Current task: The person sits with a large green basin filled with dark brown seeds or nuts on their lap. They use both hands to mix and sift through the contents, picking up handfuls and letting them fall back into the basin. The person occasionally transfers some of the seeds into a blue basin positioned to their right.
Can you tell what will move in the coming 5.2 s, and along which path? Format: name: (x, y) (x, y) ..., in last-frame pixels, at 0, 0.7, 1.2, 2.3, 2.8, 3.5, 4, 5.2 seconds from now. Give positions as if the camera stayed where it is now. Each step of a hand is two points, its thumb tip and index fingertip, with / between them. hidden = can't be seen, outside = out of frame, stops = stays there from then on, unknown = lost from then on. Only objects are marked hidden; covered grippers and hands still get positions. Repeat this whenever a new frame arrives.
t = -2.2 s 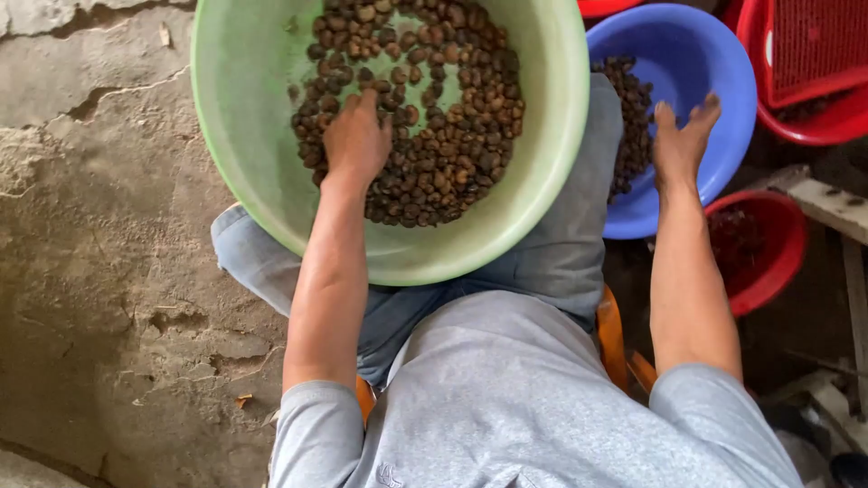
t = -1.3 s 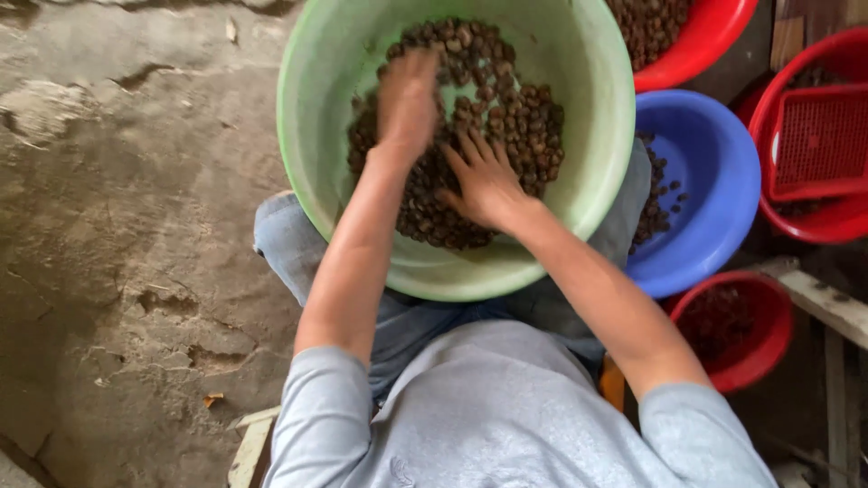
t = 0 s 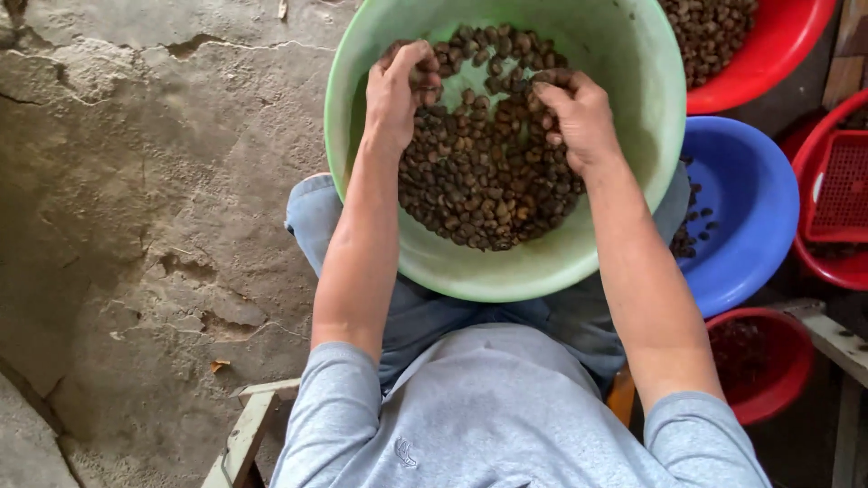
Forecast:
handful of dark brown seeds: (547, 111) (541, 138) (566, 125) hidden (536, 101) (556, 109) (553, 109) hidden
left hand: (419, 46)/(427, 55) (458, 77)/(445, 69) (459, 63)/(443, 49) (463, 92)/(453, 65) (471, 94)/(476, 83) (479, 111)/(468, 83) (478, 112)/(470, 93) (461, 21)/(470, 62)
right hand: (542, 89)/(542, 81) (523, 123)/(522, 116) (581, 76)/(570, 102) (500, 87)/(519, 75) (544, 62)/(537, 73) (565, 65)/(552, 86) (561, 70)/(552, 89) (497, 108)/(518, 96)

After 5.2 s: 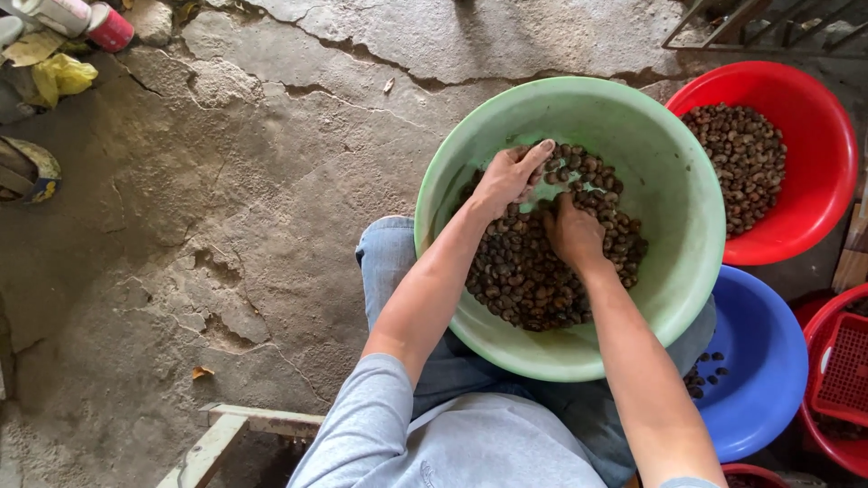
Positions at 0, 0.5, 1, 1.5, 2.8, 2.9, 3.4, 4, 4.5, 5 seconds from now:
left hand: (544, 143)/(540, 173) (538, 211)/(543, 192) (530, 211)/(537, 196) (537, 151)/(546, 152) (551, 176)/(549, 179) (551, 162)/(550, 173) (533, 192)/(545, 168) (530, 191)/(541, 177) (531, 198)/(547, 179) (536, 202)/(551, 185)
right hand: (547, 213)/(564, 209) (543, 219)/(564, 200) (544, 233)/(557, 210) (552, 235)/(564, 226) (571, 202)/(588, 195) (568, 208)/(584, 200) (600, 202)/(593, 197) (605, 190)/(595, 211) (580, 212)/(604, 198) (578, 218)/(603, 197)

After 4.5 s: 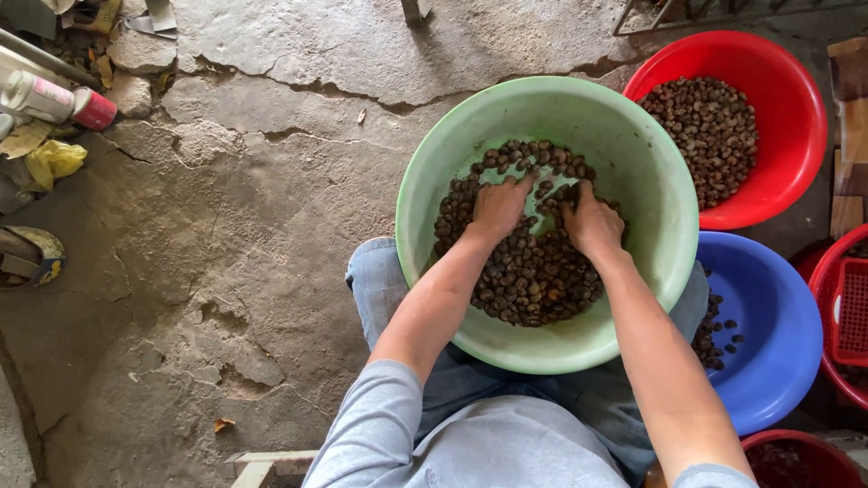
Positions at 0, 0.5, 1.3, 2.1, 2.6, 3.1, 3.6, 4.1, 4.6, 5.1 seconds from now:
handful of dark brown seeds: hidden hidden (546, 203) (712, 242) (714, 306) hidden hidden hidden hidden hidden
left hand: (516, 196)/(529, 176) (523, 200)/(535, 181) (567, 194)/(566, 177) (458, 207)/(466, 192) (471, 195)/(477, 180) (474, 193)/(481, 174) (477, 173)/(469, 168) (498, 182)/(477, 170) (495, 176)/(475, 163) (492, 159)/(491, 166)
right hand: (565, 203)/(588, 186) (564, 209)/(586, 184) (551, 192)/(540, 206) (751, 221)/(724, 214) (740, 288)/(719, 282) (751, 252)/(788, 244) (509, 220)/(505, 194) (510, 228)/(507, 214) (516, 215)/(517, 203) (500, 224)/(513, 204)

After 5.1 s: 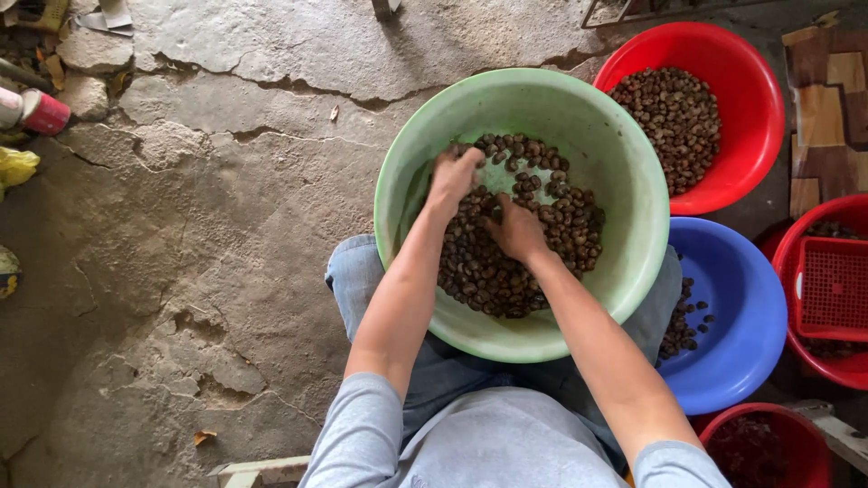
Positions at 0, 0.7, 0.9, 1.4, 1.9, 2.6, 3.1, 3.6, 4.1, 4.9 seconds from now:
handful of dark brown seeds: hidden hidden hidden hidden hidden (517, 209) (538, 209) (546, 207) (555, 205) hidden
left hand: (478, 155)/(478, 162) (469, 198)/(464, 195) (468, 198)/(463, 189) (459, 202)/(454, 180) (484, 177)/(482, 188) (477, 176)/(470, 184) (472, 199)/(469, 192) (465, 150)/(485, 155) (470, 182)/(459, 168) (476, 184)/(477, 179)
right hand: (489, 220)/(501, 199) (485, 228)/(497, 213) (500, 209)/(506, 211) (515, 186)/(510, 203) (492, 207)/(499, 196) (515, 184)/(515, 196) (541, 182)/(533, 191) (499, 204)/(505, 188) (553, 179)/(546, 179) (503, 205)/(508, 175)

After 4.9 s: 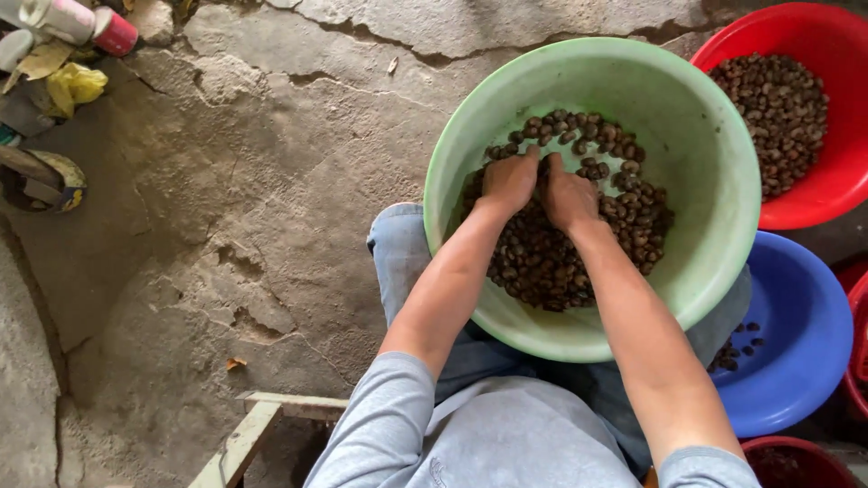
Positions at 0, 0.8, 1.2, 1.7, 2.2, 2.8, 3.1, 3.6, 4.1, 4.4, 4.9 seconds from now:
handful of dark brown seeds: hidden (610, 197) hidden hidden hidden (581, 228) (567, 211) (583, 206) (782, 266) (765, 306) (713, 334)
left hand: (524, 159)/(525, 153) (564, 192)/(555, 186) (542, 216)/(547, 200) (545, 211)/(552, 194) (567, 212)/(559, 205) (590, 176)/(587, 174) (586, 182)/(584, 185) (582, 149)/(589, 152) (601, 281)/(628, 246) (595, 238)/(615, 203) (526, 196)/(524, 172)
right hand: (550, 185)/(559, 152) (624, 153)/(613, 179) (594, 199)/(593, 199) (587, 216)/(594, 203) (582, 221)/(600, 201) (580, 199)/(574, 207) (583, 178)/(567, 197) (601, 174)/(583, 185) (817, 238)/(801, 234) (795, 289)/(789, 289) (732, 318)/(723, 318)

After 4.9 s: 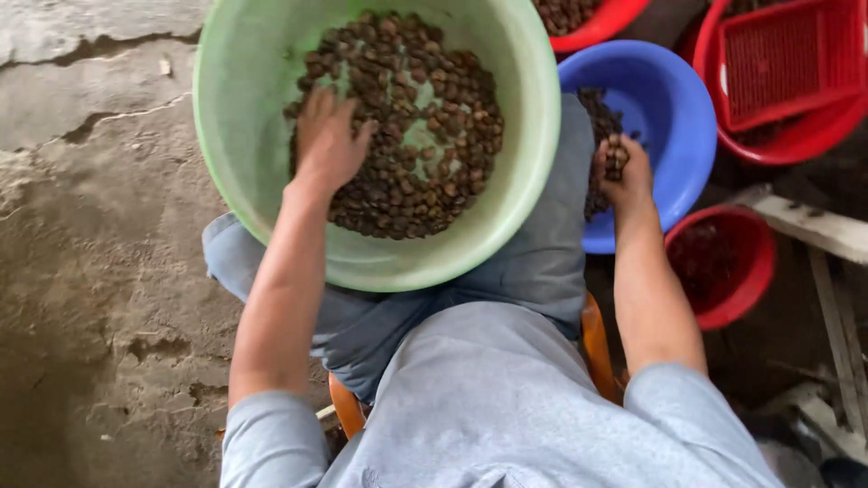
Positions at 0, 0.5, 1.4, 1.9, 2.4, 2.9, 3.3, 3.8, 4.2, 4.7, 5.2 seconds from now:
handful of dark brown seeds: hidden hidden hidden (444, 97) hidden hidden hidden (422, 100) hidden hidden hidden
left hand: (367, 126)/(351, 101) (359, 119)/(361, 98) (357, 82)/(368, 90) (388, 139)/(385, 120) (331, 82)/(349, 78) (372, 108)/(369, 99) (380, 127)/(374, 99) (389, 133)/(379, 104) (390, 129)/(379, 111) (381, 124)/(367, 100) (382, 129)/(380, 113)
right hand: (625, 136)/(617, 141) (640, 49)/(655, 27) (407, 132)/(397, 97) (429, 58)/(435, 70) (403, 129)/(405, 111) (413, 135)/(421, 91) (421, 131)/(421, 105) (407, 62)/(408, 82) (400, 104)/(418, 70) (411, 113)/(417, 80) (414, 112)/(425, 90)

